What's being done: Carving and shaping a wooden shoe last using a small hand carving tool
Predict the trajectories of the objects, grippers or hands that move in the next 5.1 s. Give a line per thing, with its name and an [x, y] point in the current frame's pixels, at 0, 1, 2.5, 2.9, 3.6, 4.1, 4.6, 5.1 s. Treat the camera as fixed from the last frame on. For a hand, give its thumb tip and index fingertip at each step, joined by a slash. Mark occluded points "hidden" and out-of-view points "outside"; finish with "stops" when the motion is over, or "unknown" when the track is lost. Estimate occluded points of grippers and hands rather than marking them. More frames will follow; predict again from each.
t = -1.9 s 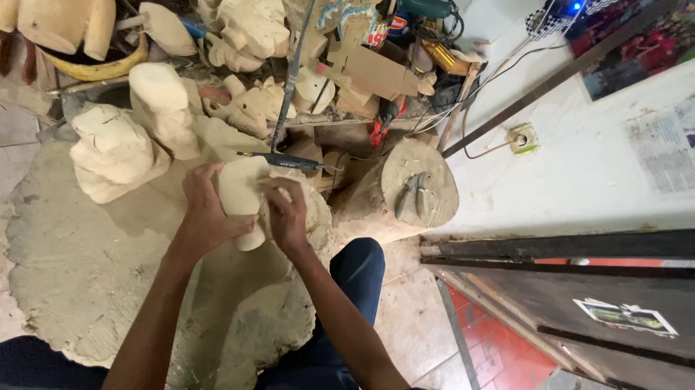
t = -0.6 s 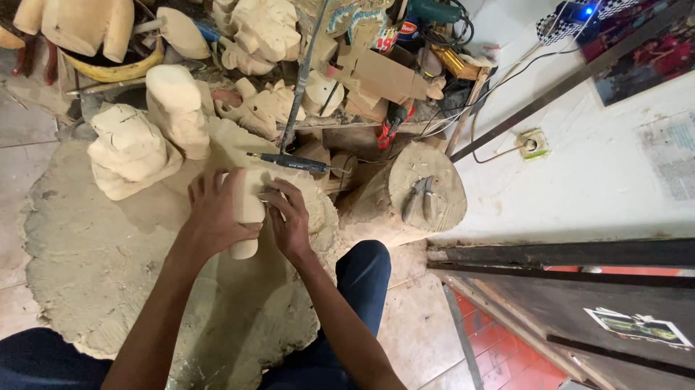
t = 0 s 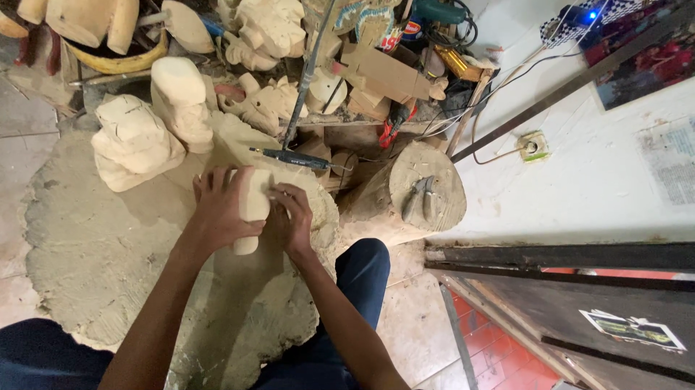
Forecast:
left hand: [265, 226]/[249, 170] [266, 225]/[251, 166] [257, 226]/[253, 166] [263, 221]/[250, 170] [267, 213]/[243, 160] [275, 213]/[252, 161] [268, 225]/[266, 172] [267, 224]/[262, 171]

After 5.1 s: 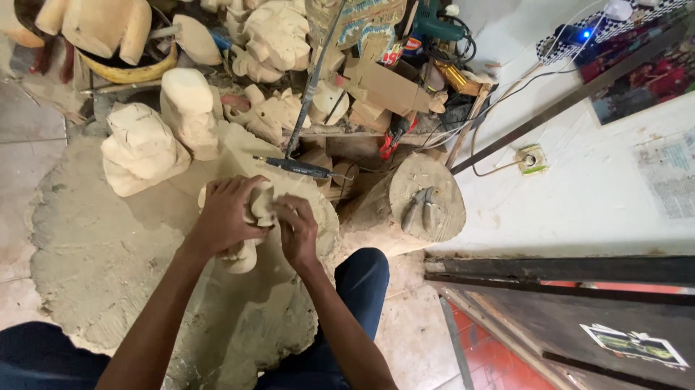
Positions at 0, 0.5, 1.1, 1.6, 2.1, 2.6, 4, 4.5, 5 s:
left hand: [267, 232]/[265, 180] [268, 235]/[266, 179] [268, 235]/[265, 180] [270, 237]/[265, 181] [265, 232]/[262, 178] [264, 232]/[266, 178] [259, 233]/[243, 181] [262, 233]/[252, 189] [260, 234]/[253, 189]

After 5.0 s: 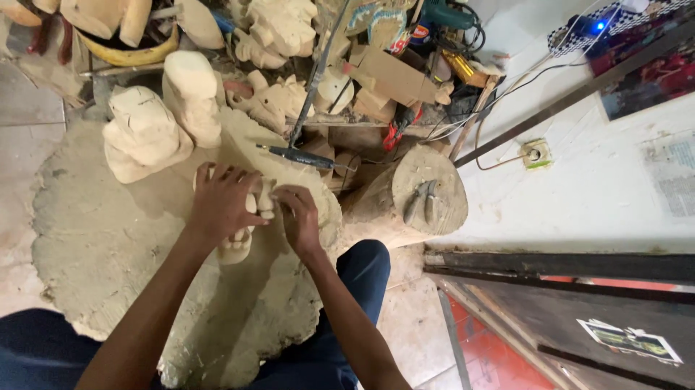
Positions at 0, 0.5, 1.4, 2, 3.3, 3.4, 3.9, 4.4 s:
left hand: [264, 222]/[257, 177] [259, 225]/[257, 178] [264, 224]/[258, 171] [269, 216]/[262, 165] [275, 214]/[258, 165] [273, 216]/[257, 167] stops

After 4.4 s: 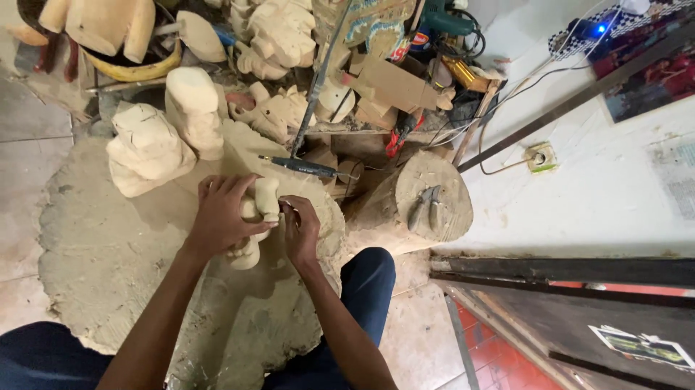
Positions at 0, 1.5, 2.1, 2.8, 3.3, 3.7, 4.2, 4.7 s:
small pale wooden carving: [251, 216] [237, 217] [236, 221] [236, 219] [237, 219] [235, 219] [234, 218] [250, 217]
small thin sanding/carving piece: [283, 204] [272, 209] [267, 211] [272, 209] [272, 205] [264, 212] [273, 209] [283, 201]
right hand: [290, 204]/[282, 198] [276, 211]/[269, 207] [271, 211]/[268, 207] [276, 211]/[270, 205] [273, 206]/[269, 201] [272, 212]/[264, 207] [280, 207]/[273, 202] [287, 203]/[282, 196]

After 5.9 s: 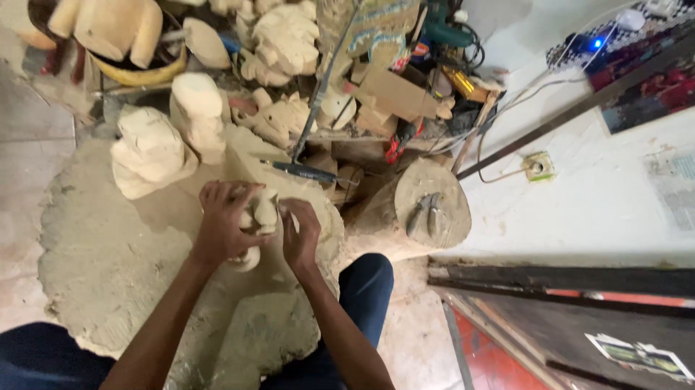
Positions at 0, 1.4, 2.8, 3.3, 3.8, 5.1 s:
small pale wooden carving: [252, 220] [255, 216] [238, 222] stops
small thin sanding/carving piece: [281, 208] [288, 208] [272, 211] [276, 216] [270, 219] [293, 206]
left hand: [279, 238]/[262, 184] [275, 227]/[265, 178] [256, 235]/[250, 185] [252, 213]/[242, 181] [257, 210]/[246, 185] [264, 224]/[246, 182]
right hand: [284, 206]/[278, 202] [291, 207]/[285, 203] [274, 214]/[270, 209] [282, 216]/[274, 212] [279, 218]/[271, 214] [294, 207]/[288, 203]

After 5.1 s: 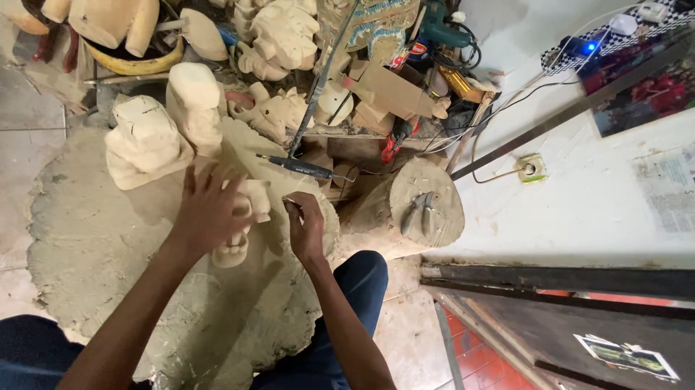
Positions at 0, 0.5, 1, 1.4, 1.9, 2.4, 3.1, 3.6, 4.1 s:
small thin sanding/carving piece: [290, 202] [279, 207] [278, 213] [273, 215] [277, 211] [273, 214] [283, 209] [278, 209] [276, 210]
left hand: [261, 219]/[244, 176] [264, 228]/[253, 178] [269, 227]/[262, 177] [270, 224]/[264, 176] [274, 228]/[264, 178] [278, 225]/[266, 177] [272, 227]/[262, 177] [268, 225]/[255, 173] [265, 234]/[254, 176]
right hand: [291, 202]/[285, 198] [283, 206]/[276, 203] [283, 209]/[277, 206] [281, 208]/[274, 207] [282, 207]/[277, 207] [280, 212]/[275, 212] [284, 208]/[279, 206] [281, 205]/[273, 201] [279, 206]/[271, 205]

